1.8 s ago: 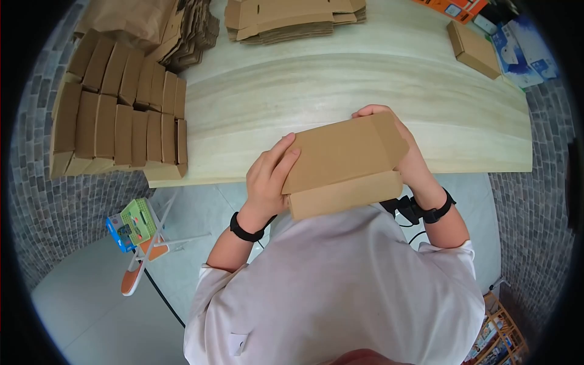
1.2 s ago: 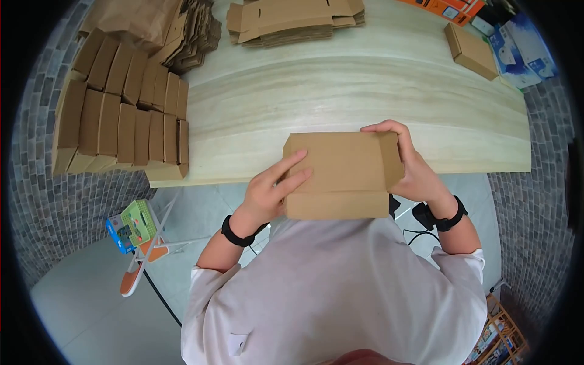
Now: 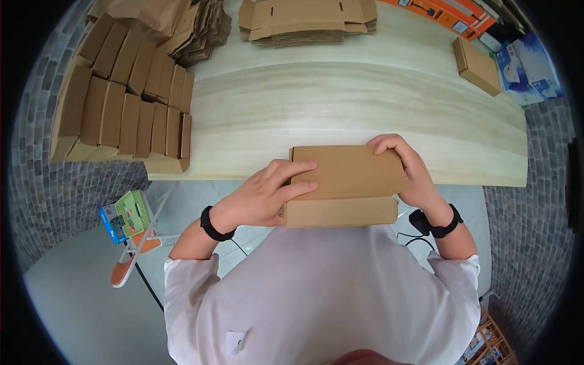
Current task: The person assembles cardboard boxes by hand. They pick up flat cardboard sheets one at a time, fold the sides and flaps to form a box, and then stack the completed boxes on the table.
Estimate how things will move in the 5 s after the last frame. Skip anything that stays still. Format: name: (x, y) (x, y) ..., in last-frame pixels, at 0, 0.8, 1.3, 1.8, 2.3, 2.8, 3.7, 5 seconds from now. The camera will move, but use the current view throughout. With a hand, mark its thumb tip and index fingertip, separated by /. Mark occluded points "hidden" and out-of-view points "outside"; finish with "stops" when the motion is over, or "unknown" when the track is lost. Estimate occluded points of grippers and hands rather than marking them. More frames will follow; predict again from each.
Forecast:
brown cardboard mailer box: (342, 181) (340, 136) (338, 113) (339, 137) (344, 120) (342, 117) stops
left hand: (298, 212)/(317, 185) (312, 140)/(305, 109) (293, 93)/(289, 84) (289, 122)/(291, 94) (303, 138)/(279, 95) (300, 133)/(298, 139) (296, 137)/(301, 121) (301, 121)/(284, 85)
right hand: (377, 170)/(380, 151) (392, 128)/(378, 112) (384, 124)/(377, 101) (382, 133)/(374, 111) (394, 90)/(383, 114) (391, 86)/(381, 111) (384, 134)/(380, 97) (377, 134)/(389, 98)

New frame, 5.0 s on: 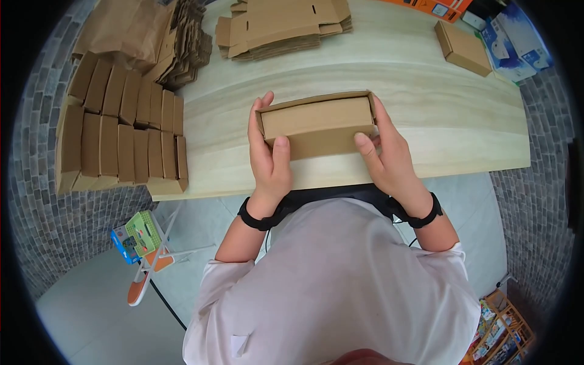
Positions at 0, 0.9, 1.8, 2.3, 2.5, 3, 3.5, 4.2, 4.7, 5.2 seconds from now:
brown cardboard mailer box: (318, 124) (317, 135) (314, 136) (313, 136) (314, 137) (314, 136) (316, 138) (319, 138) (318, 140) (317, 142)
left hand: (280, 133)/(261, 100) (276, 138)/(261, 105) (274, 155)/(277, 121) (272, 146)/(250, 129) (263, 145)/(252, 146) (261, 136)/(257, 146) (263, 144)/(257, 148) (264, 154)/(261, 136) (267, 161)/(265, 130) (278, 171)/(270, 143)
right hand: (359, 135)/(369, 96) (367, 127)/(352, 106) (368, 137)/(355, 115) (365, 134)/(357, 110) (363, 135)/(357, 108) (360, 143)/(358, 110) (361, 143)/(359, 112) (366, 141)/(362, 112) (364, 140)/(360, 110) (368, 150)/(361, 117)

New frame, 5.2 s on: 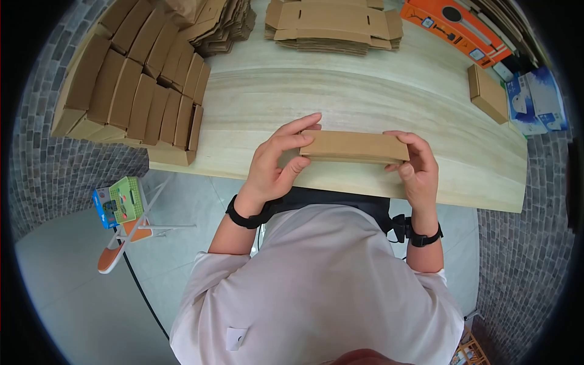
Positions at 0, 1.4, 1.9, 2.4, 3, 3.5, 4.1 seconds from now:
brown cardboard mailer box: (353, 147) (367, 140) (481, 102) (500, 90) stops
brown foldable cardboard mailer box: (334, 16) (334, 16) (334, 16) (334, 16) (334, 16) (334, 8) (339, 0)
left hand: (312, 165)/(310, 136) (312, 166)/(313, 135) (447, 112)/(450, 78) (495, 96)/(494, 86) (365, 64)/(370, 40) (278, 30)/(270, 13) (273, 5)/(263, 4)
right hand: (401, 166)/(397, 134) (398, 178)/(412, 148) (491, 139)/(506, 124) (512, 102)/(521, 97) (452, 81)/(453, 60) (395, 40)/(402, 26) (405, 21)/(409, 24)

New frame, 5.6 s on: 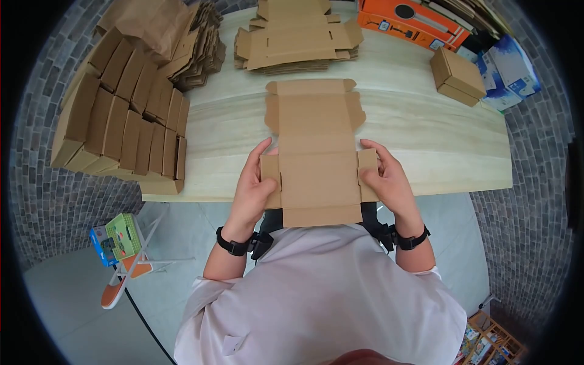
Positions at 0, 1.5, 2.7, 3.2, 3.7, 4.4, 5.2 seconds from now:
brown foldable cardboard mailer box: (317, 151) (316, 183) (318, 179) (319, 184) (319, 147) (315, 154) (318, 156)
left hand: (276, 184)/(274, 143) (291, 176)/(282, 142) (280, 212)/(305, 180) (284, 196)/(285, 182) (280, 145)/(272, 125) (279, 149)/(264, 106) (278, 148)/(275, 113)
right hand: (364, 172)/(360, 146) (351, 177)/(355, 140) (351, 214)/(342, 169) (352, 207)/(346, 186) (361, 144)/(359, 120) (359, 148)/(351, 122) (373, 153)/(354, 130)

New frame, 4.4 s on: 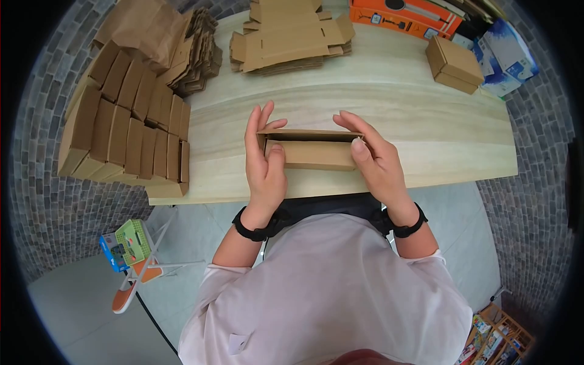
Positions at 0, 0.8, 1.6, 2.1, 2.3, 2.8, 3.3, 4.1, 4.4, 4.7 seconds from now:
brown foldable cardboard mailer box: (312, 150) (316, 151) (315, 153) (316, 150) (316, 149) (314, 149) (315, 151) (318, 137) (318, 142) (338, 126)
left hand: (276, 147)/(259, 106) (275, 146)/(270, 112) (274, 145)/(269, 115) (273, 155)/(275, 122) (274, 156)/(274, 122) (279, 156)/(276, 129) (279, 159)/(283, 143) (292, 168)/(279, 140) (289, 177)/(274, 147) (307, 178)/(297, 139)
right hand: (353, 140)/(345, 115) (367, 144)/(349, 123) (363, 144)/(351, 118) (363, 141)/(352, 120) (368, 137)/(351, 120) (361, 146)/(348, 128) (358, 158)/(350, 142) (356, 163)/(358, 130) (364, 168)/(367, 135) (385, 164)/(393, 129)

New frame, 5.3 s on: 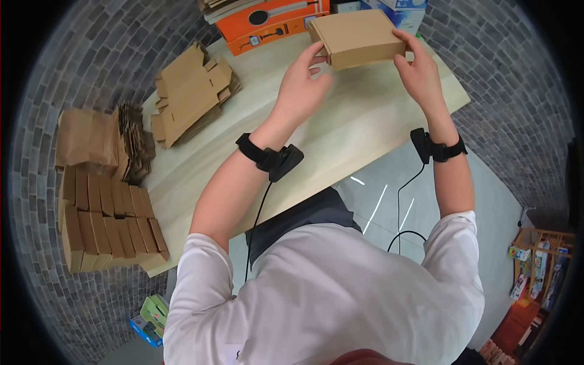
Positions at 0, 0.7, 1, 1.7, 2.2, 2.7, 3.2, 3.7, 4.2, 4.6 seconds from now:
brown foldable cardboard mailer box: (360, 38) (367, 73) (370, 69) (355, 71) stops
flat die-cut cardboard sheet: (191, 91) (191, 91) (191, 91) (190, 91) (188, 91) (212, 118) (247, 159) (241, 178) (248, 187) (246, 189)
left hand: (326, 77)/(321, 46) (346, 104)/(340, 78) (338, 103)/(334, 80) (160, 138)/(151, 130) (159, 138)/(151, 132) (176, 189)/(168, 178) (197, 222)/(190, 210) (217, 222)/(209, 210) (220, 231)/(213, 204) (217, 231)/(212, 200)
right hand: (397, 57)/(396, 32) (401, 89)/(393, 65) (405, 83)/(395, 59) (228, 79)/(225, 62) (222, 83)/(225, 68) (252, 107)/(246, 105) (301, 172)/(292, 148) (273, 182)/(278, 160) (284, 190)/(271, 175) (280, 195)/(263, 166)

